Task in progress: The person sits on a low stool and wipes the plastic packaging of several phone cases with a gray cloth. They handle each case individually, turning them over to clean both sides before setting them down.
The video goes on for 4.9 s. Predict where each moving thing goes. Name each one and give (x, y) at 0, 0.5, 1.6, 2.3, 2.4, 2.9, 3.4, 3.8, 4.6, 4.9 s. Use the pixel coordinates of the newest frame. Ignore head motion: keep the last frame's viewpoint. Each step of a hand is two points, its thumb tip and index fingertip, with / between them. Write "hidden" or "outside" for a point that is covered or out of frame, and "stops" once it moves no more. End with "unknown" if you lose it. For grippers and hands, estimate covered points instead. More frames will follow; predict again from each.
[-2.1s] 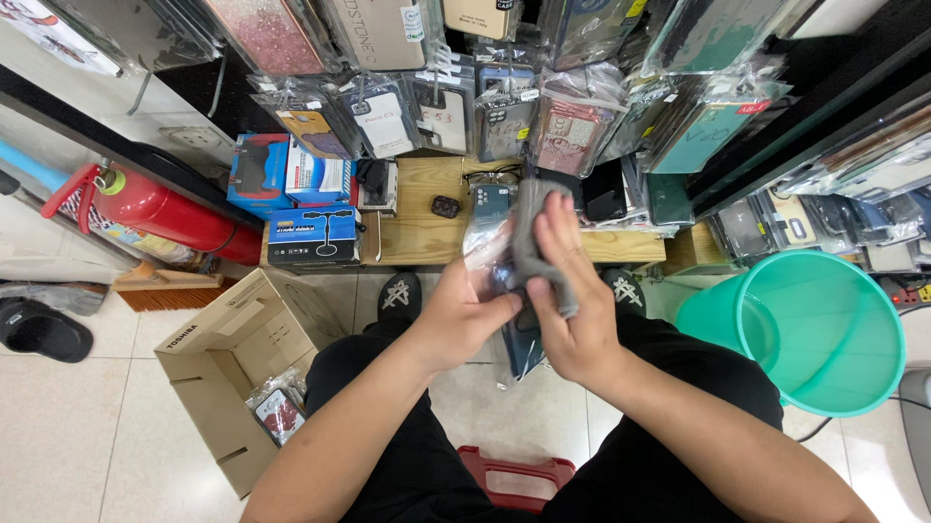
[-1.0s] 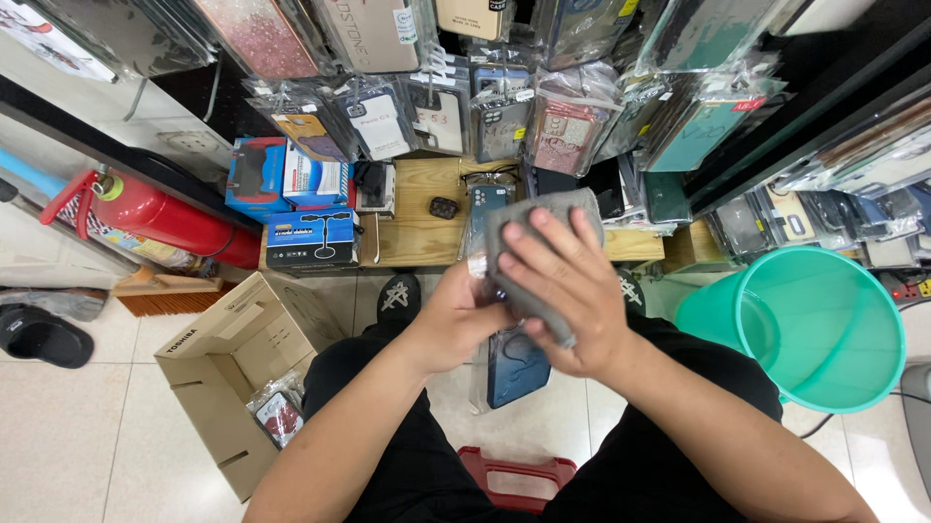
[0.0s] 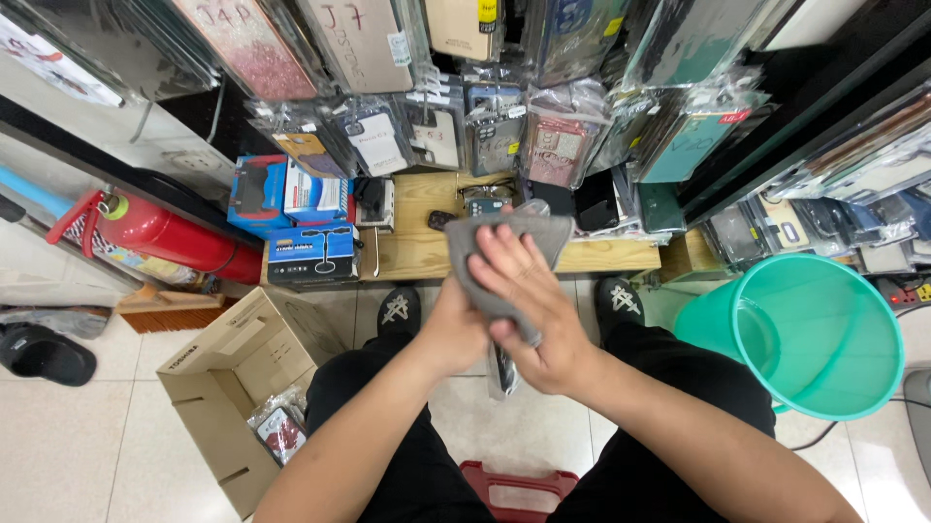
blue phone cases in clear plastic bags: (502, 341) (505, 306) (493, 327) (494, 347) (503, 353) (497, 317) (497, 332) (506, 321) (500, 328) (480, 339)
gray cloth: (505, 266) (560, 250) (529, 262) (508, 264) (498, 271) (569, 259) (512, 237) (551, 237) (521, 253) (516, 267)
left hand: (515, 304)/(526, 250) (503, 308)/(530, 237) (497, 320)/(516, 268) (501, 305)/(518, 252) (504, 314)/(524, 259) (494, 317)/(502, 233) (505, 306)/(515, 250) (518, 324)/(524, 238) (494, 340)/(525, 264) (488, 326)/(514, 287)
right hand: (492, 328)/(470, 260) (557, 198)/(566, 204) (505, 314)/(476, 260) (511, 347)/(474, 260) (490, 350)/(452, 270) (560, 203)/(561, 215) (502, 298)/(478, 229) (554, 222)/(524, 216) (519, 321)/(483, 263) (491, 356)/(468, 273)

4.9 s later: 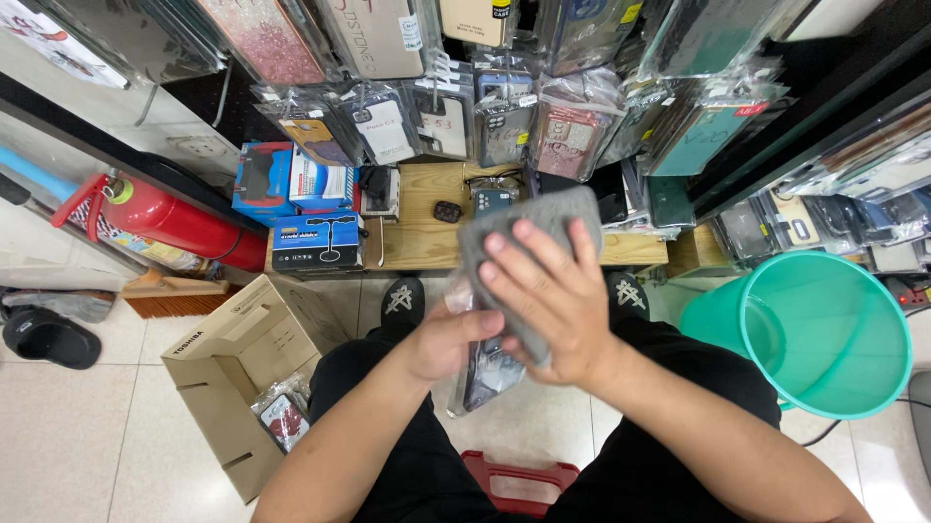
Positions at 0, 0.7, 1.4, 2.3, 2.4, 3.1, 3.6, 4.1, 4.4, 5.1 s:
blue phone cases in clear plastic bags: (490, 334) (498, 315) (509, 313) (503, 327) (499, 313) (497, 288) (477, 260) (505, 237) (484, 223) (409, 194)
gray cloth: (529, 261) (556, 241) (530, 233) (508, 246) (505, 242) (557, 237) (485, 281) (516, 248) (494, 272) (549, 292)
left hand: (498, 321)/(526, 282) (497, 312)/(528, 229) (476, 270)/(530, 232) (409, 249)/(484, 212) (442, 283)/(492, 211) (443, 233)/(486, 195) (373, 214)/(444, 174) (470, 237)/(483, 201) (427, 207)/(454, 190) (327, 177)/(363, 157)
right hand: (503, 352)/(480, 268) (565, 234)/(549, 200) (531, 254)/(530, 198) (491, 305)/(473, 249) (499, 298)/(482, 239) (552, 296)/(524, 225) (471, 350)/(449, 297) (484, 314)/(469, 258) (471, 340)/(457, 294) (569, 224)/(575, 256)

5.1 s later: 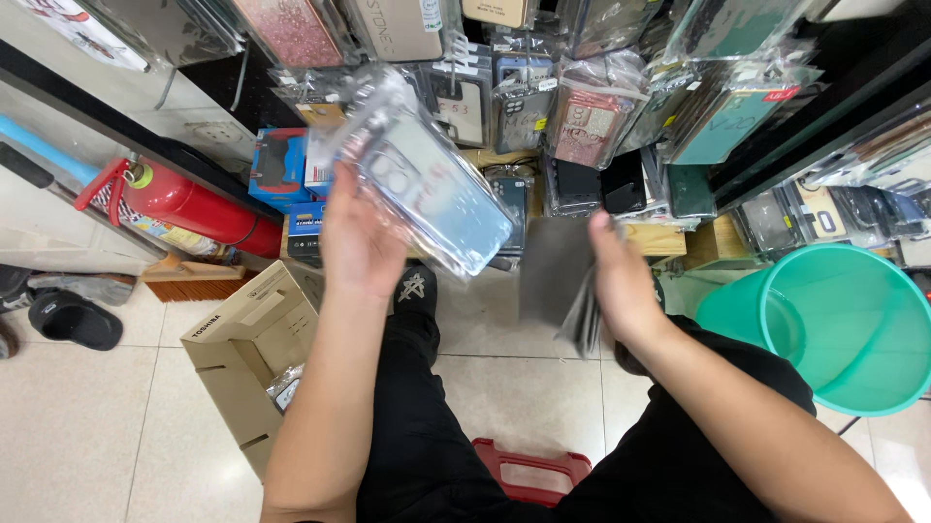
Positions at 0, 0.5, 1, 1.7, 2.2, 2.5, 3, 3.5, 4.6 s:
blue phone cases in clear plastic bags: (423, 177) (541, 238) (520, 195) (419, 160) (479, 224) (511, 242) (504, 196) (515, 173) (535, 192)
gray cloth: (563, 279) (535, 201) (528, 228) (512, 263) (603, 248) (650, 233) (627, 279) (532, 268) (537, 251)
left hand: (341, 160)/(377, 139) (468, 220)/(535, 200) (471, 204)/(534, 206) (370, 167)/(412, 142) (535, 259)/(523, 236) (562, 268)/(546, 250) (558, 246)/(538, 210) (460, 178)/(507, 171) (481, 211)/(542, 199)
right hand: (585, 209)/(589, 243) (516, 275)/(504, 196) (508, 308)/(485, 239) (530, 316)/(495, 272) (646, 182)/(591, 182) (706, 183)/(649, 178) (654, 190)/(599, 202) (506, 346)/(486, 277) (505, 318)/(501, 234)

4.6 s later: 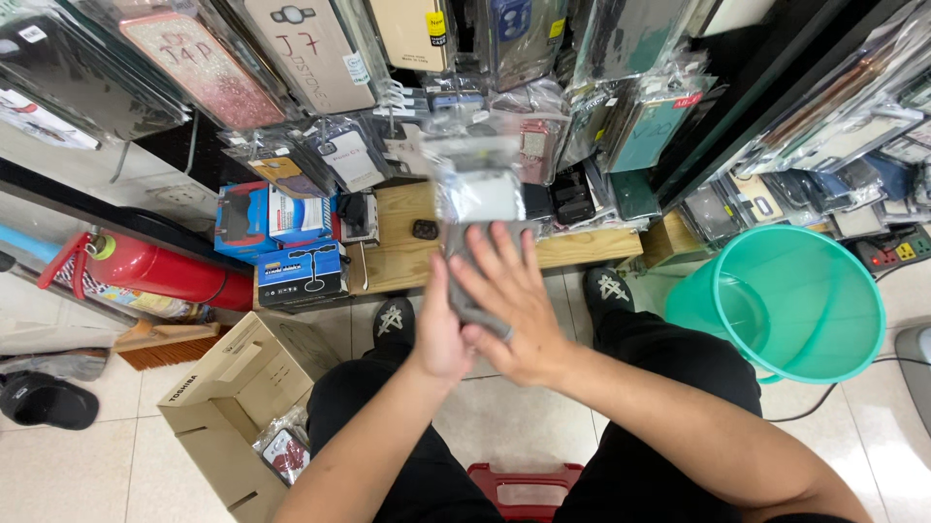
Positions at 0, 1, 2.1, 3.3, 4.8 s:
blue phone cases in clear plastic bags: (480, 218) (461, 232) (494, 243) (494, 223) (465, 221)
gray cloth: (484, 272) (502, 268) (510, 240) (496, 254) (453, 306)
left hand: (432, 242)/(489, 223) (441, 257)/(467, 223) (482, 271)/(482, 217) (454, 273)/(486, 239) (360, 244)/(429, 194)
right hand: (464, 339)/(450, 261) (495, 316)/(479, 247) (485, 283)/(476, 212) (475, 309)/(459, 235) (459, 389)/(422, 308)

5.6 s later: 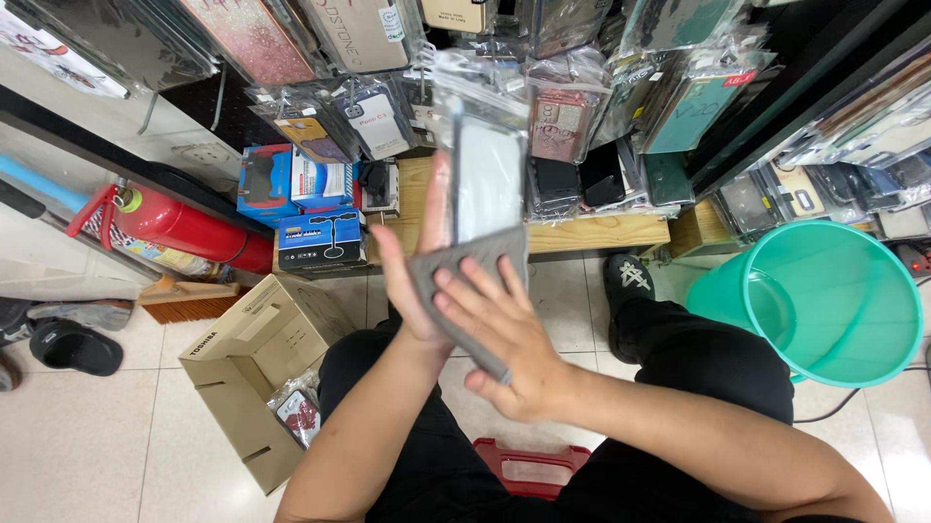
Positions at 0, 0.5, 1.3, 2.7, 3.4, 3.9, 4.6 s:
blue phone cases in clear plastic bags: (484, 177) (537, 194) (504, 195) (459, 145) (475, 186) (494, 194) (509, 157)
gray cloth: (470, 291) (520, 241) (616, 188) (548, 266) (539, 250) (605, 201) (527, 209)
left hand: (369, 228)/(447, 158) (464, 275)/(515, 227) (478, 274)/(473, 168) (462, 249)/(449, 185) (500, 254)/(500, 216) (500, 256)/(501, 216) (483, 222)/(531, 198)
right hand: (468, 391)/(435, 300) (510, 309)/(489, 222) (643, 178)/(639, 166) (567, 237)/(531, 209) (532, 258)/(530, 193) (626, 140)/(637, 138) (492, 262)/(483, 202)

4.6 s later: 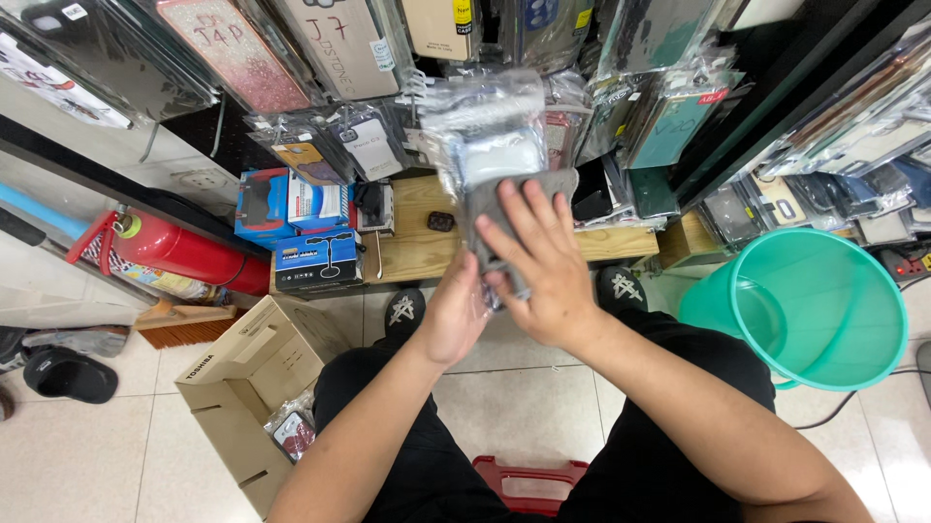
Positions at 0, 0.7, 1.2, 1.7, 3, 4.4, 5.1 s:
blue phone cases in clear plastic bags: (498, 177) (448, 192) (389, 182) (424, 183) (427, 220) (421, 218) (393, 211)
gray cloth: (516, 225) (580, 211) (496, 265) (532, 272) (561, 264) (557, 253) (509, 295)
left hand: (475, 238)/(519, 214) (438, 239)/(441, 206) (380, 219)/(384, 188) (435, 244)/(432, 218) (471, 255)/(452, 219) (485, 257)/(472, 237) (451, 230)/(423, 208)
right hand: (484, 276)/(474, 220) (597, 228)/(557, 164) (497, 292)/(487, 250) (546, 214)/(534, 213) (555, 220)/(556, 205) (536, 219)/(541, 204) (496, 265)/(505, 253)

